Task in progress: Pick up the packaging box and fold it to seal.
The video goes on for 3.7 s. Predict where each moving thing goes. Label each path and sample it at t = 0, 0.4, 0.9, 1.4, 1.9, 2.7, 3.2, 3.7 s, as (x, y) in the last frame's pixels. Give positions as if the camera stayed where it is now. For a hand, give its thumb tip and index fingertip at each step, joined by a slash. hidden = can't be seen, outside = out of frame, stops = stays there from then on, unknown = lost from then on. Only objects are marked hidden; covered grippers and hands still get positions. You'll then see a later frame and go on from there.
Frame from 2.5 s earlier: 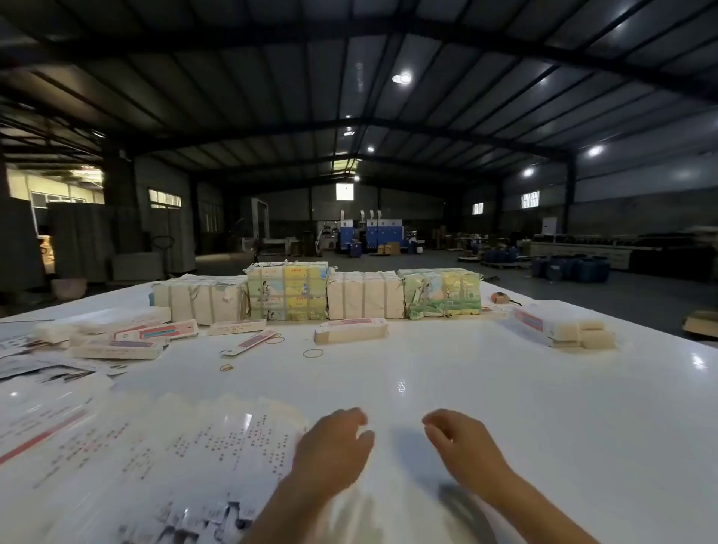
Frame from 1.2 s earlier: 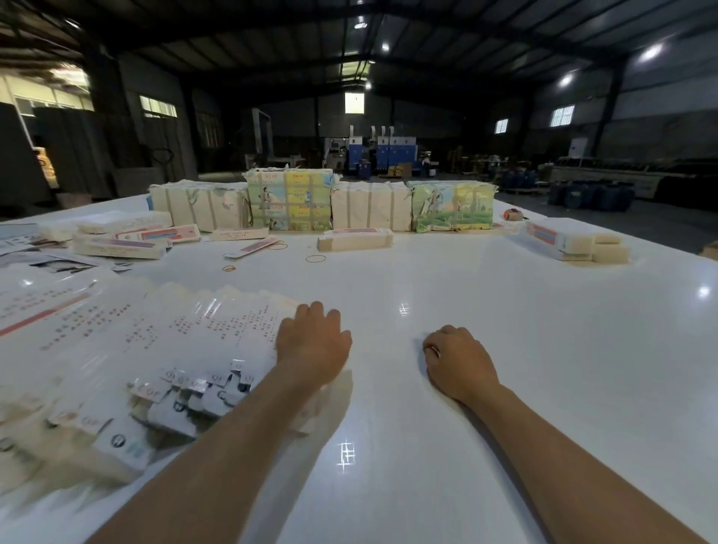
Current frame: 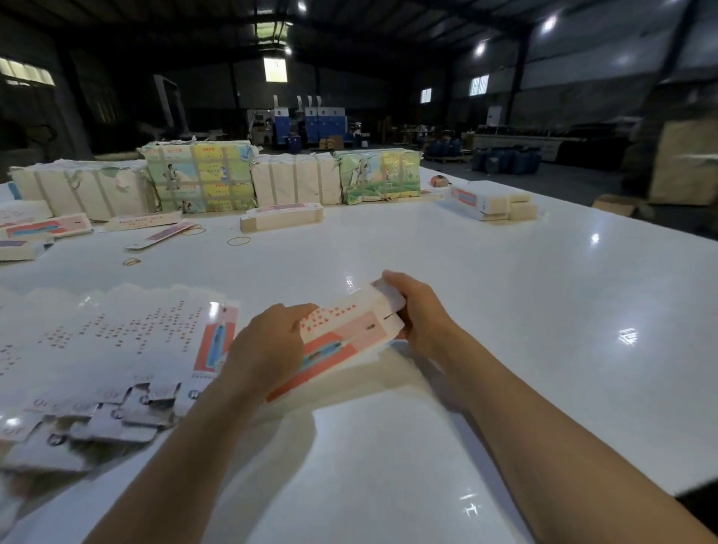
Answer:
pink and white toothbrush box: (320, 350) (305, 345) (288, 326) (294, 328) (293, 334) (307, 336) (273, 345) (274, 347)
left hand: (312, 311)/(322, 310) (349, 363)/(313, 293) (335, 334)/(292, 299) (341, 332)/(303, 301) (342, 340)/(301, 306) (356, 338)/(321, 298) (344, 328)/(304, 299) (342, 327)/(303, 302)
right hand: (380, 275)/(369, 292) (366, 291)/(364, 302) (366, 277)/(356, 283) (363, 271)/(358, 250) (360, 278)/(345, 286) (359, 275)/(344, 281) (346, 273)/(321, 281) (341, 281)/(320, 273)

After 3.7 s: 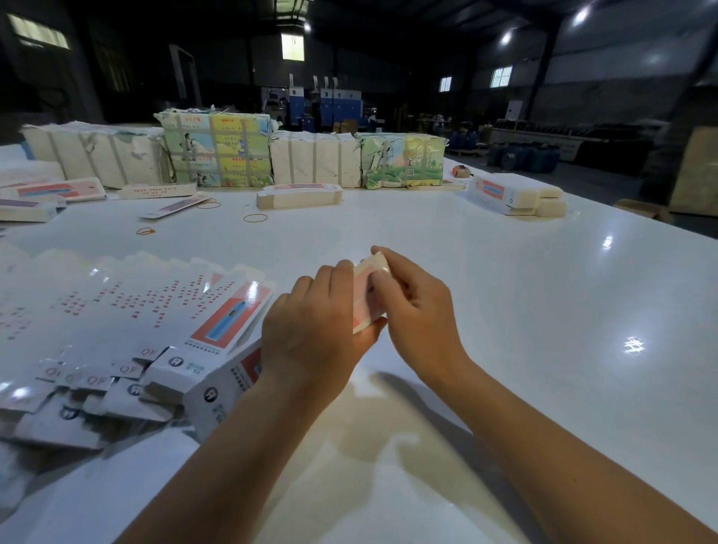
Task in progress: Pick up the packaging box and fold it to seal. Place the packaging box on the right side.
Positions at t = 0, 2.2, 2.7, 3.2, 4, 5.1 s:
pink and white toothbrush box: (309, 333) (385, 237) (537, 266) outside stops
pink and white toothbrush box: (221, 321) (221, 321) (221, 321) (221, 321) (221, 321) (337, 348)
left hand: (379, 317)/(335, 286) (381, 312)/(358, 288) unknown
right hand: (379, 267)/(357, 257) (421, 271)/(422, 215) unknown

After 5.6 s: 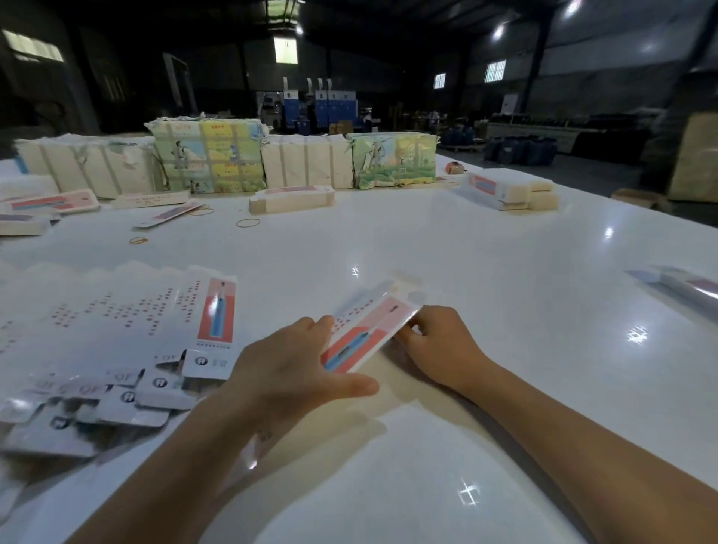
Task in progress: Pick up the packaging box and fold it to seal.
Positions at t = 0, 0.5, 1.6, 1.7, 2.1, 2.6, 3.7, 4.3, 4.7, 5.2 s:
pink and white toothbrush box: (334, 357) (343, 342) (329, 333) (330, 333) (328, 342) (329, 344) (313, 350) stops
left hand: (376, 383)/(348, 332) (391, 370)/(365, 327) (363, 354)/(336, 310) (361, 356)/(333, 310) (361, 357)/(334, 309) (373, 360)/(340, 314) (390, 346)/(339, 317) (390, 355)/(342, 320) (393, 338)/(341, 314) (391, 332)/(337, 311)
right hand: (395, 322)/(389, 341) (392, 316)/(370, 296) (415, 286)/(410, 267) (413, 286)/(423, 247) (413, 293)/(396, 298) (398, 289)/(419, 251) (397, 284)/(373, 286) (407, 298)/(393, 314) (396, 294)/(380, 275) (391, 297)/(372, 285)

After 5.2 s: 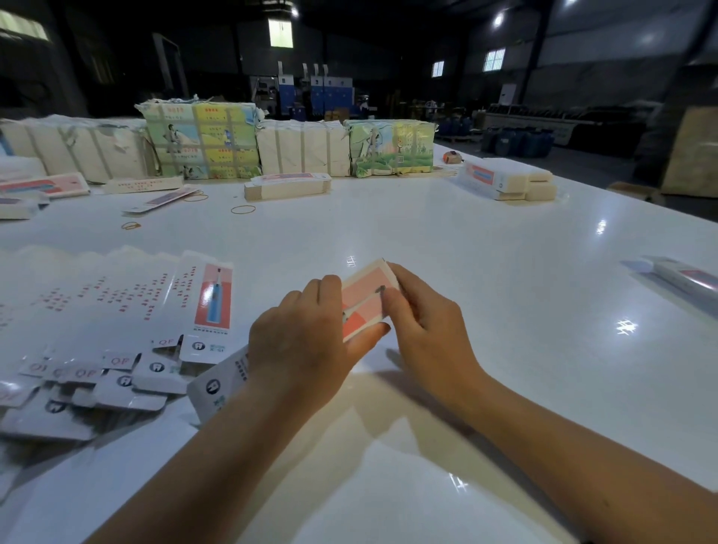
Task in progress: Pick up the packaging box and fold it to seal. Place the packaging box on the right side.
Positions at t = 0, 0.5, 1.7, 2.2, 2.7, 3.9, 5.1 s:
pink and white toothbrush box: (309, 334) (313, 342) (351, 270) outside outside stops
pink and white toothbrush box: (208, 304) (208, 304) hidden hidden hidden (201, 309) (328, 352)
right hand: (390, 284)/(371, 272) (388, 285)/(387, 255) (403, 302)/(394, 255) outside outside (380, 325)/(367, 326) (390, 322)/(371, 323)

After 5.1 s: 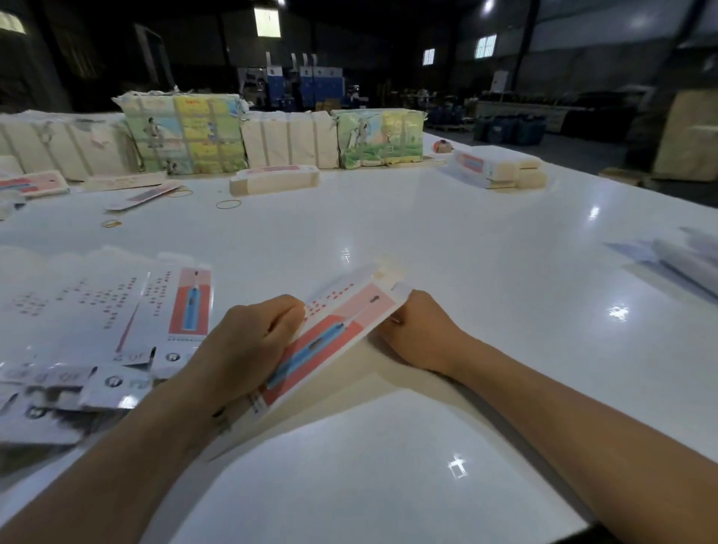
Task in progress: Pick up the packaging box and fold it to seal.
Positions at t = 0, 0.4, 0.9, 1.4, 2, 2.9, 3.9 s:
pink and white toothbrush box: (309, 349) (310, 356) (305, 326) (309, 328) (309, 327) (307, 328) (282, 332)
left hand: (305, 312)/(304, 329) (325, 315)/(311, 307) (356, 341)/(321, 276) (361, 336)/(326, 283) (358, 342)/(328, 298) (364, 340)/(331, 287) (373, 324)/(320, 295)
right hand: (377, 315)/(357, 317) (380, 305)/(378, 290) (402, 270)/(397, 265) (384, 278)/(369, 276) (388, 285)/(373, 277) (382, 270)/(381, 247) (385, 262)/(353, 261)

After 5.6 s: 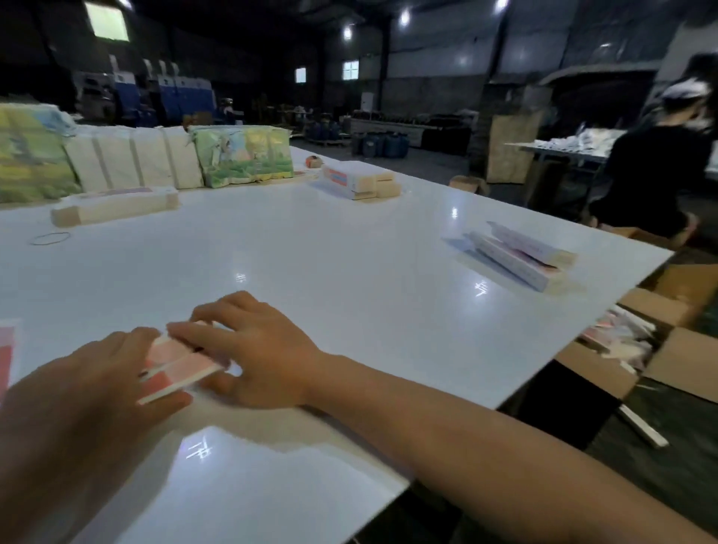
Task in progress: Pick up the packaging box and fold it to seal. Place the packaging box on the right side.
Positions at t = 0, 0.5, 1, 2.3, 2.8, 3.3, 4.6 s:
pink and white toothbrush box: (140, 376) (427, 191) (477, 251) stops
pink and white toothbrush box: (7, 359) hidden hidden outside outside (153, 397) (129, 369)
right hand: (201, 378)/(183, 321) (457, 210)/(454, 199) (421, 225)/(422, 198) (217, 341)/(206, 351) (219, 339)/(209, 349) (239, 302)/(232, 315) (228, 304)/(223, 273)

